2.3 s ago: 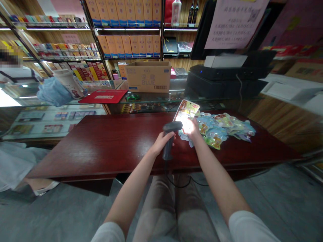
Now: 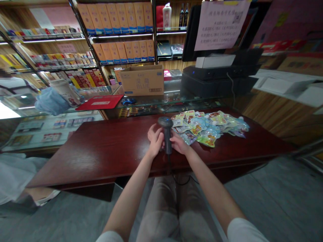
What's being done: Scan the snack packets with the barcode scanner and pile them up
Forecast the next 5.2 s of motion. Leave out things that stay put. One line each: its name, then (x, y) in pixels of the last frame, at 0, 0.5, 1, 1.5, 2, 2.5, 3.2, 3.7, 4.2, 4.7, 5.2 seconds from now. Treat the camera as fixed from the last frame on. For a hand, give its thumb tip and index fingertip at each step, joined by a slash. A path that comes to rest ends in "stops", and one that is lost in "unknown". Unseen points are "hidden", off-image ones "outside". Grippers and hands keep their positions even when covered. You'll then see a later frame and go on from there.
black barcode scanner: (167, 131) (207, 127) (216, 113) (222, 116) (230, 111) (218, 119) (208, 124) (230, 122) (219, 120) (194, 110) (179, 120)
yellow-green snack packet: (179, 120) (179, 120) (179, 120) (169, 116) (177, 114) (179, 118) (168, 122) (168, 121) (167, 120) (150, 110) (142, 113)
yellow-green snack packet: hidden hidden hidden (182, 125) (182, 125) (182, 128) (172, 129) (165, 124) stops
blue and purple spouted pouch: (188, 136) (188, 136) (188, 136) (188, 136) (188, 136) (184, 139) (171, 143) (166, 143) stops
blue and green spouted pouch: (197, 126) (197, 126) (197, 126) (197, 126) (197, 126) (195, 128) (183, 132) (177, 137) stops
blue and green spouted pouch: (209, 136) (209, 136) (209, 136) (209, 136) (209, 136) (206, 136) (195, 140) (187, 138) stops
yellow-green snack packet: hidden hidden hidden hidden (216, 118) (207, 120) (198, 123) (201, 121) stops
left hand: (162, 132)/(164, 130) (169, 136)/(166, 129) (177, 122)/(168, 121) (170, 121)/(163, 120) (175, 117)/(174, 119) (175, 121)/(174, 123) (163, 125)/(162, 128) (163, 125)/(163, 126) (163, 123)/(162, 124) (150, 116)/(147, 113) (144, 117)/(140, 115)
right hand: (169, 139)/(166, 132) (202, 131)/(201, 132) (218, 112)/(212, 118) (223, 116)/(214, 118) (227, 109)/(225, 111) (215, 117)/(213, 118) (205, 121)/(204, 123) (227, 118)/(225, 120) (217, 119)/(214, 119) (192, 109)/(188, 111) (176, 119)/(179, 125)

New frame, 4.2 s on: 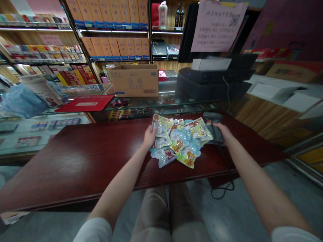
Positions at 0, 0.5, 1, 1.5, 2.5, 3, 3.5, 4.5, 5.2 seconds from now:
black barcode scanner: (215, 126) (190, 116) (174, 127) (173, 127) (175, 127) (178, 126) (178, 126) (182, 125) (180, 126)
yellow-green snack packet: (161, 126) (142, 115) (133, 117) (138, 117) (121, 123) (106, 130) (104, 133) (108, 132) (108, 132)
yellow-green snack packet: (161, 141) (161, 141) (161, 141) (161, 141) (161, 141) (161, 141) (161, 141) (155, 129) (147, 120)
left hand: (156, 128)/(156, 129) (143, 121)/(139, 117) (136, 122)/(132, 118) (139, 122)/(136, 119) (118, 126)/(115, 122) (103, 130)/(98, 128) (118, 129)/(111, 127) (150, 130)/(147, 127) (143, 121)/(140, 120)
right hand: (213, 125)/(210, 125) (188, 115)/(183, 116) (171, 126)/(174, 131) (170, 127)/(174, 132) (172, 126)/(176, 132) (174, 125)/(176, 128) (175, 125)/(177, 128) (178, 124)/(181, 127) (177, 129)/(179, 131)

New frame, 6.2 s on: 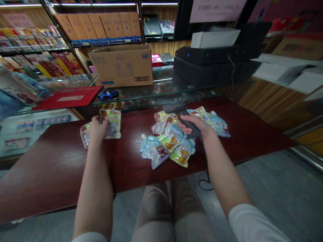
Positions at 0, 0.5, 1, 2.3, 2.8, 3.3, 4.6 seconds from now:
yellow-green snack packet: (111, 124) (105, 130) (100, 132) stops
blue and purple spouted pouch: (154, 151) (154, 151) (155, 150) (141, 125) (142, 125) (112, 131) (106, 133)
left hand: (108, 120)/(102, 117) (112, 121)/(107, 119) (150, 142)/(144, 137) (133, 112)/(137, 115) (134, 113)/(139, 115) (106, 119)/(103, 119) (159, 120)/(154, 119)
right hand: (179, 117)/(183, 120) (183, 115)/(187, 119) (183, 114)/(186, 119) (177, 122)/(180, 125) (177, 124)/(180, 126) (183, 117)/(186, 121) (181, 117)/(185, 122)

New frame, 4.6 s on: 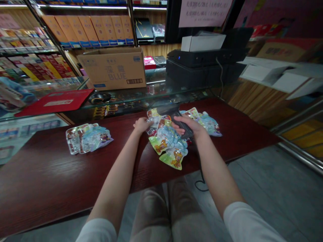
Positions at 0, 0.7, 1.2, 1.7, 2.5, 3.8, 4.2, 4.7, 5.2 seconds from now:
black barcode scanner: (178, 119) (175, 118) (174, 119) (175, 119) (181, 119) (182, 119) (177, 118) (169, 122) (169, 123)
yellow-green snack packet: (153, 118) (138, 111) (138, 112) (122, 119) (106, 129) (103, 132) stops
red and white snack packet: (164, 124) (164, 124) (164, 124) (164, 124) (164, 124) (146, 111) (132, 114) (133, 113) (135, 114)
left hand: (153, 122)/(149, 121) (140, 114)/(137, 112) (140, 115)/(138, 113) (120, 121)/(117, 119) (123, 135)/(121, 130) (144, 114)/(139, 110) (127, 108)/(127, 108) (128, 106)/(129, 105) (132, 106)/(133, 106)
right hand: (173, 118)/(178, 123) (170, 119)/(174, 122) (169, 121)/(171, 123) (170, 120)/(175, 123) (175, 116)/(180, 121) (177, 115)/(180, 119) (173, 119)/(177, 122) (164, 125)/(165, 126) (163, 125)/(166, 127)

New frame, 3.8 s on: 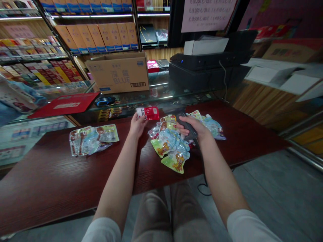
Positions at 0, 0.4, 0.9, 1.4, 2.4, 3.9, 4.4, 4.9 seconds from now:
black barcode scanner: (184, 122) (179, 121) (171, 125) (171, 125) (174, 123) (170, 127) (170, 127) (175, 123)
red and white snack packet: (148, 114) (135, 116) (136, 115) (138, 117) (111, 134) (120, 132) stops
red and white snack packet: (154, 132) (154, 132) (154, 132) (154, 132) (154, 132) (132, 121) (134, 121) (121, 128)
left hand: (146, 116)/(142, 112) (131, 110)/(131, 110) (131, 108)/(132, 108) (135, 109)/(136, 108) (106, 130)/(107, 124) (132, 115)/(131, 114) (134, 116)/(133, 114) (116, 125)/(112, 119)
right hand: (178, 118)/(182, 121) (174, 121)/(179, 125) (166, 128)/(167, 129) (165, 128)/(168, 129) (168, 125)/(172, 127) (166, 129)/(169, 129) (165, 129)/(170, 131) (170, 125)/(174, 128)

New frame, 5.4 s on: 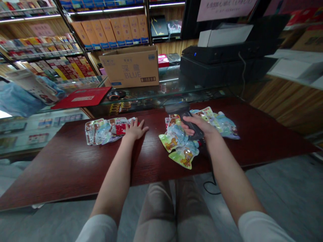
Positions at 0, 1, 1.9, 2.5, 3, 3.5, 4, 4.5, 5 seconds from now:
blue and green spouted pouch: (171, 138) (164, 130) (154, 110) (148, 112) (147, 111) (125, 122) (121, 126) stops
yellow-green snack packet: hidden hidden (160, 130) (160, 130) (160, 130) (160, 130) (160, 130) (161, 129) (151, 116)
left hand: (147, 127)/(143, 121) (162, 131)/(158, 127) (152, 113)/(149, 110) (153, 118)/(149, 112) (151, 117)/(147, 112) (126, 120)/(117, 118) (144, 131)/(138, 126) (161, 130)/(152, 128) (153, 121)/(149, 115)

